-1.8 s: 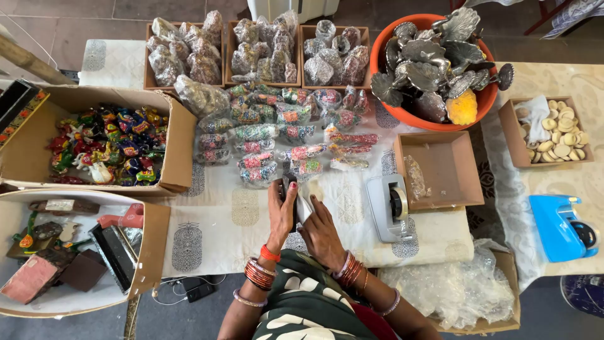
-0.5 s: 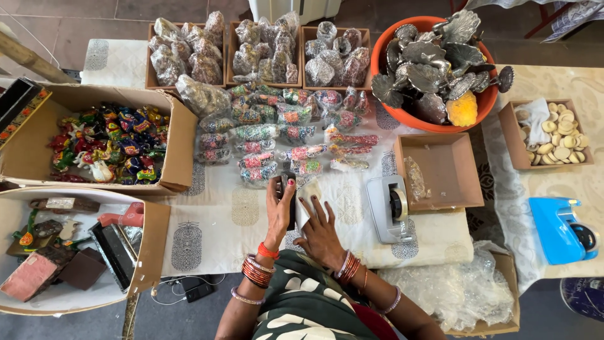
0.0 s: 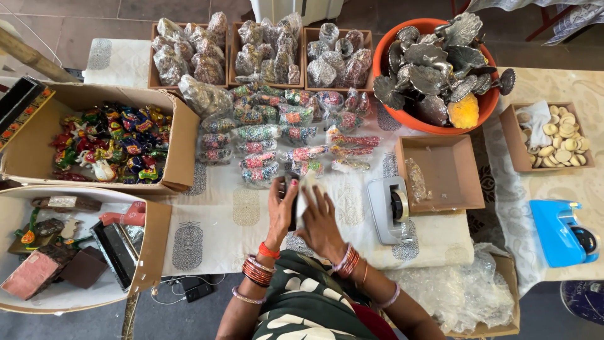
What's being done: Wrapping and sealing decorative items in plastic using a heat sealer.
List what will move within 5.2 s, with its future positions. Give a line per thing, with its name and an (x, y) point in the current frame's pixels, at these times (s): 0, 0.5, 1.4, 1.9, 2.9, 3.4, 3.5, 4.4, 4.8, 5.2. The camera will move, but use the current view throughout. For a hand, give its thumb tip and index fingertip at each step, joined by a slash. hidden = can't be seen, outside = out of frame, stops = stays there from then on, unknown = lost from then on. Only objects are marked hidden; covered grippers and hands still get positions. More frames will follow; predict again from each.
silver figurine on black base: (293, 201) (295, 199) (283, 196) (281, 198) (285, 196) (280, 195) (279, 194) (295, 204) (282, 197) (295, 205)
small white wiping cloth: (306, 196) (306, 185) (300, 200) (297, 201) (316, 201) (295, 190) (292, 192) (300, 189) (295, 198) (298, 192)
left hand: (293, 183)/(291, 180) (300, 183)/(298, 181) (267, 178)/(273, 182) (267, 183)/(291, 181) (262, 192)/(285, 187) (262, 190)/(283, 182) (261, 190)/(281, 183) (274, 193)/(293, 186) (260, 187)/(279, 178) (275, 187)/(296, 188)
right hand: (292, 231)/(308, 214) (298, 207)/(306, 177) (292, 245)/(296, 209) (293, 244)/(292, 205) (330, 208)/(325, 197) (311, 211)/(298, 200) (312, 213)/(298, 204) (314, 193)/(304, 184) (315, 214)/(305, 210) (312, 193)/(301, 184)

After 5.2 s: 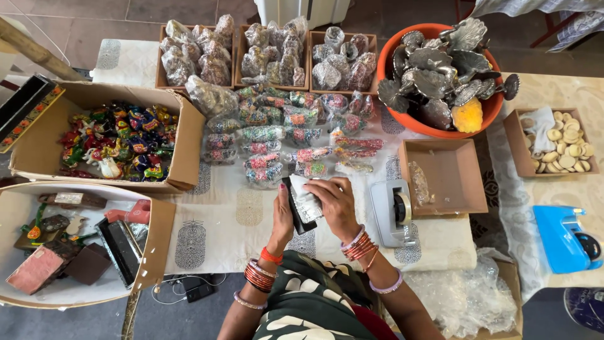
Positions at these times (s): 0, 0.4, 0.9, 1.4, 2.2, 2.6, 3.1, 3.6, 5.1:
silver figurine on black base: (300, 205) (289, 201) (288, 199) (291, 199) (300, 196) (291, 198) (299, 199) (306, 201) (293, 202)
small white wiping cloth: (304, 192) (299, 197) (303, 187) (313, 190) (316, 203) (304, 208) (310, 203) (318, 195) (306, 209)
left hand: (280, 187)/(301, 188) (271, 188)/(290, 182) (267, 188)/(285, 187) (274, 187)/(281, 185) (301, 192)/(289, 180) (290, 186)/(283, 180) (304, 189)/(291, 182) (312, 193)/(301, 187) (277, 183)/(282, 187)
right hand: (317, 193)/(307, 184) (321, 210)/(310, 204) (318, 205)/(309, 197) (320, 204)/(317, 195) (325, 205)/(321, 196) (315, 218)/(309, 212) (318, 209)/(312, 202) (327, 202)/(319, 186) (317, 222)/(309, 219)

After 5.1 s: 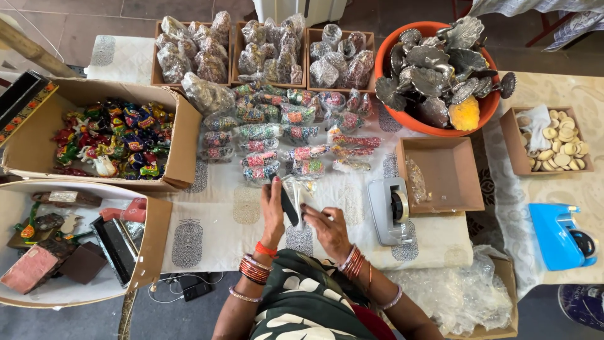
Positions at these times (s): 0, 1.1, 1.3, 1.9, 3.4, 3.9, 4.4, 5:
silver figurine on black base: (291, 199) (304, 193) (298, 195) (289, 203) (332, 206) stops
small white wiping cloth: (304, 206) (351, 205) (358, 200) (351, 202) (400, 215) stops
bunch of clear plastic wrap: (453, 293) (453, 293) (453, 293) (453, 293) (453, 293) (453, 293) (442, 279) (447, 290)
left hand: (275, 180)/(280, 184) (291, 202)/(288, 197) (294, 211)/(284, 197) (284, 215)/(271, 194) unknown
right hand: (315, 219)/(307, 215) (356, 209)/(352, 201) (366, 211)/(362, 204) (357, 222)/(353, 213) (378, 312)/(397, 312) (448, 271)/(476, 272) (446, 285)/(458, 287) (434, 311)/(446, 311)

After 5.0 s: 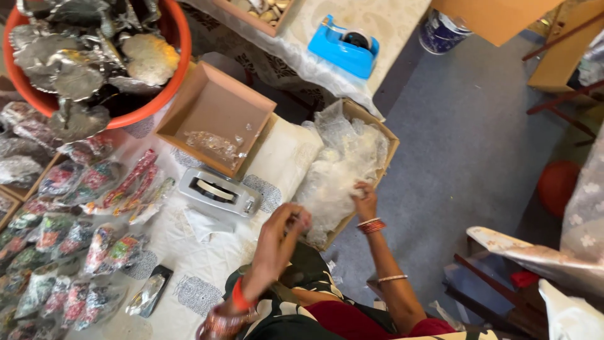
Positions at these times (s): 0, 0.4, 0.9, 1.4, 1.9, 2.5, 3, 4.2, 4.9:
bunch of clear plastic wrap: (335, 178) (329, 180) (329, 178) (349, 173) (355, 172) (344, 174) (340, 177) (320, 201) (315, 200)
left hand: (304, 226)/(305, 217) (301, 240)/(306, 215) (286, 238)/(283, 231) (292, 228)/(291, 228) (355, 207)/(344, 167) (316, 209)/(318, 198) (306, 188)/(297, 191) (267, 246)/(267, 245) (310, 252)/(290, 204)
right hand: (348, 196)/(353, 188) (345, 190)/(341, 185) (358, 168)/(360, 146) (385, 169)/(387, 158) (375, 177)/(374, 162) (382, 174)/(366, 158) (394, 161)/(370, 149) (359, 157)/(363, 157) (302, 215)/(301, 223)

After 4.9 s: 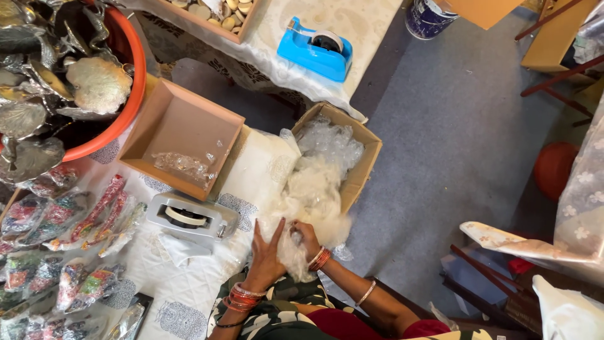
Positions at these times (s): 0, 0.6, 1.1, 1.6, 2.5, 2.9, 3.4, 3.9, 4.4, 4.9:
bunch of clear plastic wrap: (307, 210) (301, 218) (310, 209) (315, 208) (311, 210) (317, 210) (279, 223) (285, 230) (288, 234) (308, 214)
left hand: (303, 265)/(280, 216) (287, 257)/(274, 228) (289, 257)/(273, 229) (292, 256)/(273, 226) (293, 252)/(273, 219) (294, 244)/(272, 209) (273, 268)/(253, 220) (280, 257)/(271, 238) stops
right hand: (295, 223)/(295, 231) (293, 196)/(297, 194) (362, 149)/(360, 144) (377, 152)/(362, 141) (307, 220)/(320, 187) (303, 246)/(309, 215) (290, 267)/(288, 247) (314, 195)/(311, 189) (293, 184)/(309, 157) (348, 181)/(356, 165)

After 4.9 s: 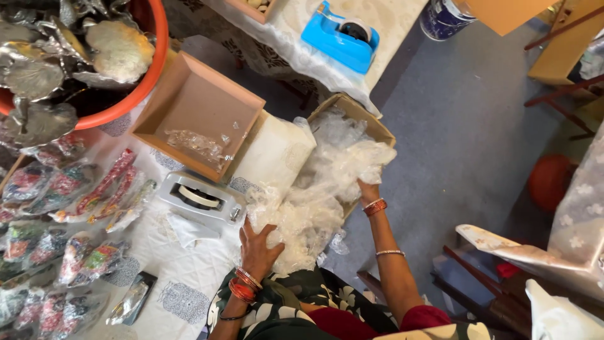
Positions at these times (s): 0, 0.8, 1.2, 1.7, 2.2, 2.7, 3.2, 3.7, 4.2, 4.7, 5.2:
bunch of clear plastic wrap: (311, 210) (338, 187) (356, 176) (304, 206) (309, 200) (312, 210) (327, 207) (334, 191) (350, 181) (355, 171) (355, 151)
left hand: (284, 247)/(276, 226) (313, 235)/(311, 210) (327, 219)/(335, 190) (280, 238)/(288, 236) (299, 245)/(307, 208) (309, 256)/(311, 219) (326, 276)/(316, 225) (319, 230)/(314, 209) (334, 185)/(339, 165) (337, 173)/(345, 146) (319, 206)/(321, 193)
right hand: (353, 181)/(362, 166) (387, 176)/(379, 161) (390, 181)/(382, 173) (321, 216)/(321, 207) (339, 186)/(340, 179) (325, 156)/(344, 131) (334, 161)/(352, 140) (354, 165)/(367, 150) (357, 197)/(362, 192) (326, 198)/(319, 195) (321, 186)/(321, 173)

